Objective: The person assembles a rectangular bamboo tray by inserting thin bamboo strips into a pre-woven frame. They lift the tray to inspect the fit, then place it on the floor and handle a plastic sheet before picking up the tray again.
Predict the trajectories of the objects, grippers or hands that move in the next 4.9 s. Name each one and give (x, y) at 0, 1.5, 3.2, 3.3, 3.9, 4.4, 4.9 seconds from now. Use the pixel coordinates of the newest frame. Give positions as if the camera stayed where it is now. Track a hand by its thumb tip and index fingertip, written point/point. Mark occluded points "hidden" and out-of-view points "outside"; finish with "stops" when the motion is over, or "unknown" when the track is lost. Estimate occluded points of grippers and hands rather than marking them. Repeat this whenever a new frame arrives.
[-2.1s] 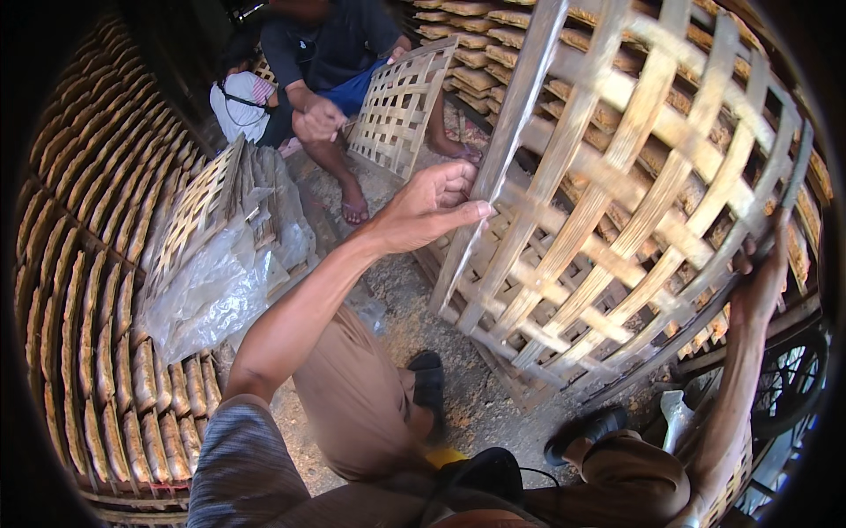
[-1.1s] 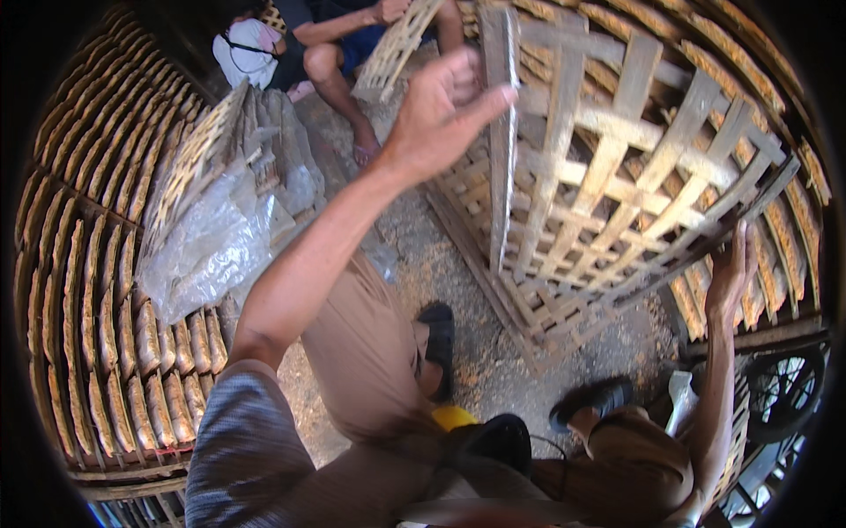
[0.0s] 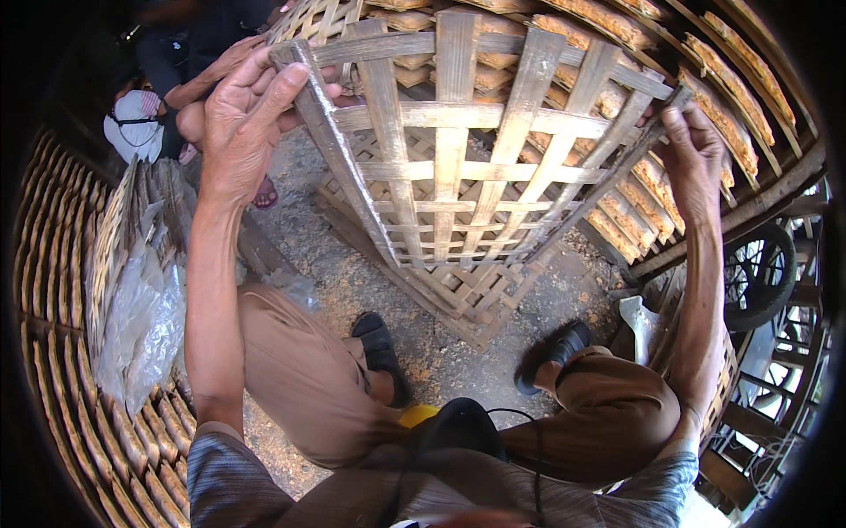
woven bamboo tray: (473, 156) (485, 161) (470, 148) (473, 151) (474, 175) (492, 146) (489, 110)
left hand: (292, 70)/(309, 47) (362, 183)/(357, 170) (329, 103)/(338, 77) (339, 116)/(345, 98) (375, 215)/(366, 188) (383, 201)/(378, 187) (378, 162)/(378, 152)
right hand: (668, 111)/(656, 101) (587, 201)/(588, 194) (667, 144)/(650, 132) (639, 168)/(623, 160) (554, 235)/(554, 226) (559, 231)/(565, 230) (570, 211)/(569, 209)

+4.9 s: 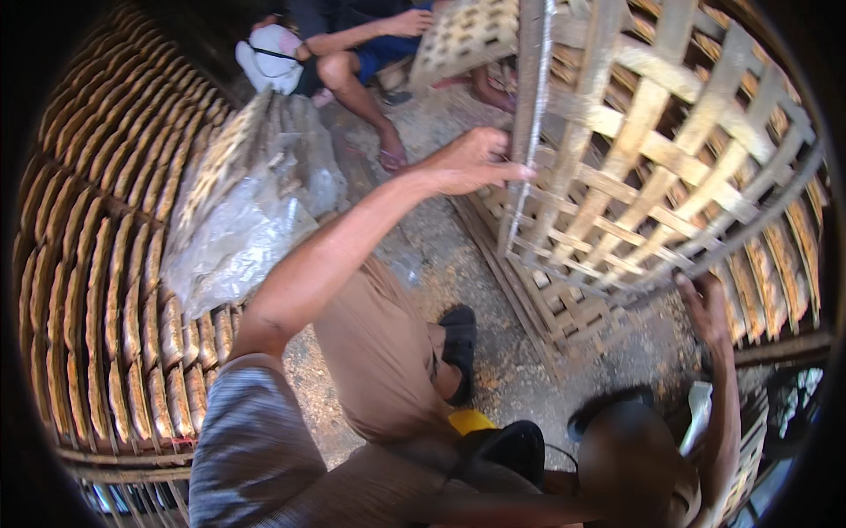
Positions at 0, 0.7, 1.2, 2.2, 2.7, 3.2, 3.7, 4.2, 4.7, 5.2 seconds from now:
woven bamboo tray: (641, 152) (635, 197) (659, 268) (639, 216) (590, 195) (563, 181) (599, 189) (647, 173) (647, 195) (648, 195)
left hand: (529, 171)/(529, 160) (548, 215)/(537, 206) (489, 85)/(496, 89) (654, 24)/(657, 4) outside outside outside (499, 51)/(514, 34) (543, 174)/(545, 154) (591, 61)/(584, 46)
right hand: (684, 277)/(683, 274) (539, 101)/(540, 85) (731, 175)/(779, 181) (745, 128)/(718, 98) (688, 267)/(689, 234) (680, 297)/(683, 287) (750, 202)/(734, 191) (774, 217)/(760, 214) (753, 256)/(748, 240) (751, 260)/(746, 243)

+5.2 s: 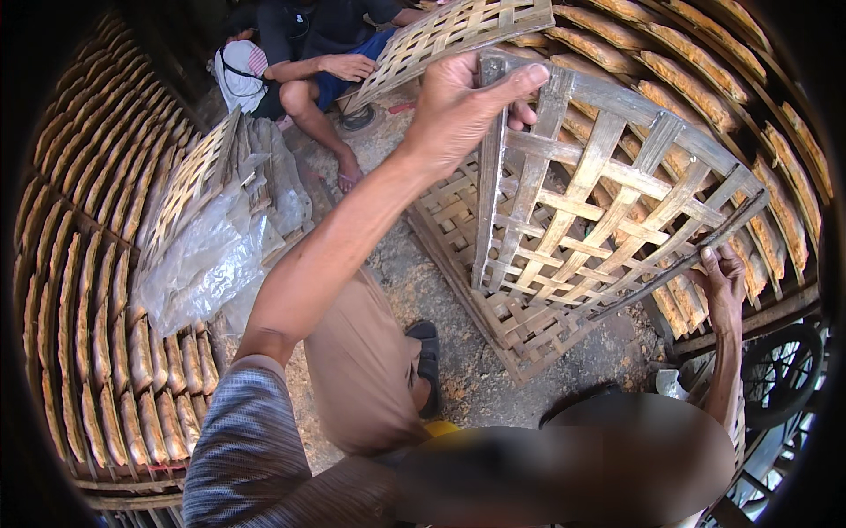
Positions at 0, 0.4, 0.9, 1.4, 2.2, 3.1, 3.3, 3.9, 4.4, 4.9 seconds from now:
left hand: (540, 84)/(536, 72) (518, 99)/(516, 72) (518, 95)/(525, 89) (516, 163)/(518, 144) (523, 132)/(531, 98) (505, 150)/(515, 112) (500, 156)/(508, 125) (523, 165)/(523, 154) (516, 153)/(512, 141) (526, 161)/(518, 151)
right hand: (705, 250)/(698, 236) (709, 247)/(701, 233) (681, 168)/(712, 134) (753, 172)/(789, 144) (747, 217)/(725, 220) (748, 218)/(724, 219) (747, 217)/(724, 221) (746, 220)/(725, 220) (748, 217)/(726, 223) (747, 216)/(727, 214)

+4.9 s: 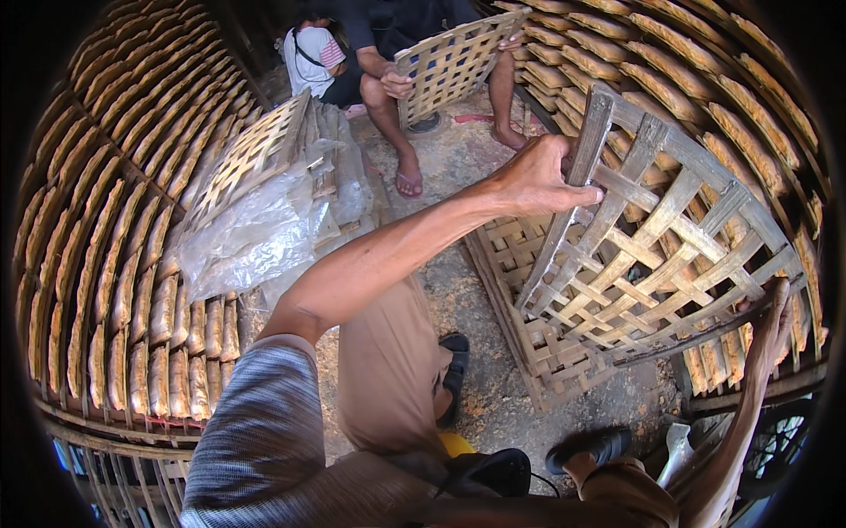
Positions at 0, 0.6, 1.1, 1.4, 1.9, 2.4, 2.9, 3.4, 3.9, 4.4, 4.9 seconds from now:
left hand: (595, 197)/(589, 186) (600, 210)/(591, 200) (586, 213)/(588, 200) (590, 201)/(589, 186) (588, 211)/(584, 195) (597, 175)/(603, 160) (580, 196)/(576, 179) (581, 212)/(584, 189) (579, 219)/(580, 199) (560, 215)/(563, 189) (579, 241)/(586, 193)

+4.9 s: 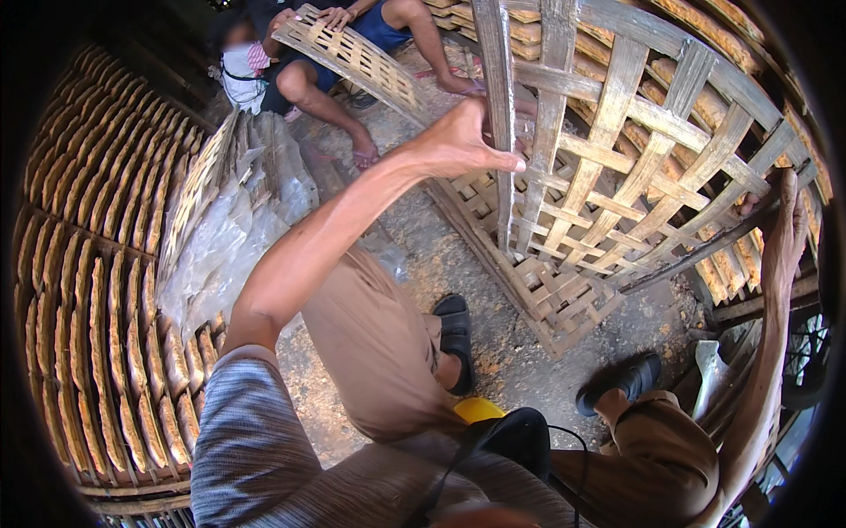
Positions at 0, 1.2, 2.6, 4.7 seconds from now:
woven bamboo tray: (621, 152) (611, 152) (625, 174) (622, 149)
left hand: (529, 166)/(526, 113) (525, 142)/(517, 121) (520, 152)/(517, 138) (526, 179)/(512, 156)
right hand: (784, 175)/(763, 178) (784, 173)/(767, 169) (766, 181)/(751, 175) (701, 241)/(701, 234)

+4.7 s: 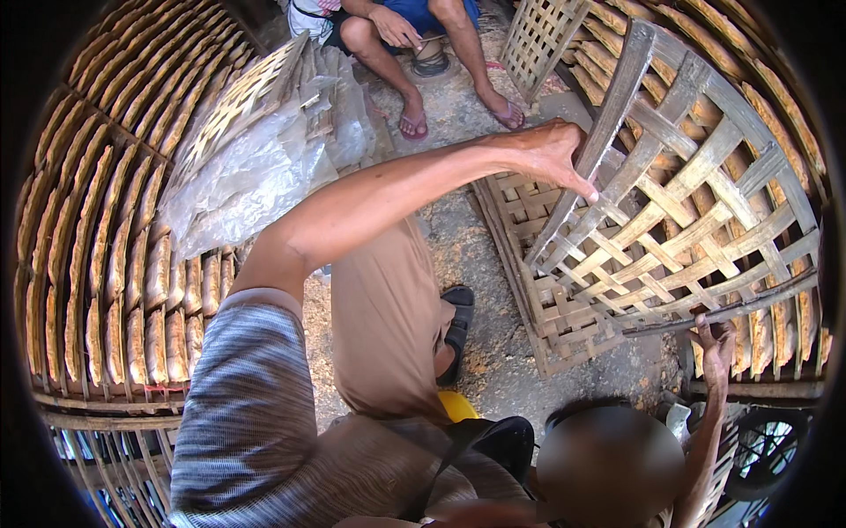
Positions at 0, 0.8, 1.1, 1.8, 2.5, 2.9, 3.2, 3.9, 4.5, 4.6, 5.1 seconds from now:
woven bamboo tray: (674, 211) (621, 236) (593, 251) (657, 179) (668, 208) (695, 224) (689, 201) (683, 197) (694, 198) (694, 197) (685, 197)
left hand: (590, 205)/(582, 177) (559, 164)/(548, 127) (534, 145)/(536, 146) (557, 143)/(542, 147) (569, 88)/(573, 101) (570, 106)/(577, 123) (563, 102)/(566, 126) (562, 111)/(567, 136) (552, 113)/(560, 134) (553, 115)/(559, 137) (566, 135)/(570, 142)
right hand: (706, 317)/(708, 311) (715, 264)/(720, 246) (685, 259)/(679, 244) (705, 285)/(697, 275) (766, 284)/(756, 273) (776, 282)/(804, 263) (771, 269)/(792, 250) (763, 267)/(774, 254) (775, 266)/(798, 247) (775, 266)/(800, 246) (763, 264)/(772, 258)

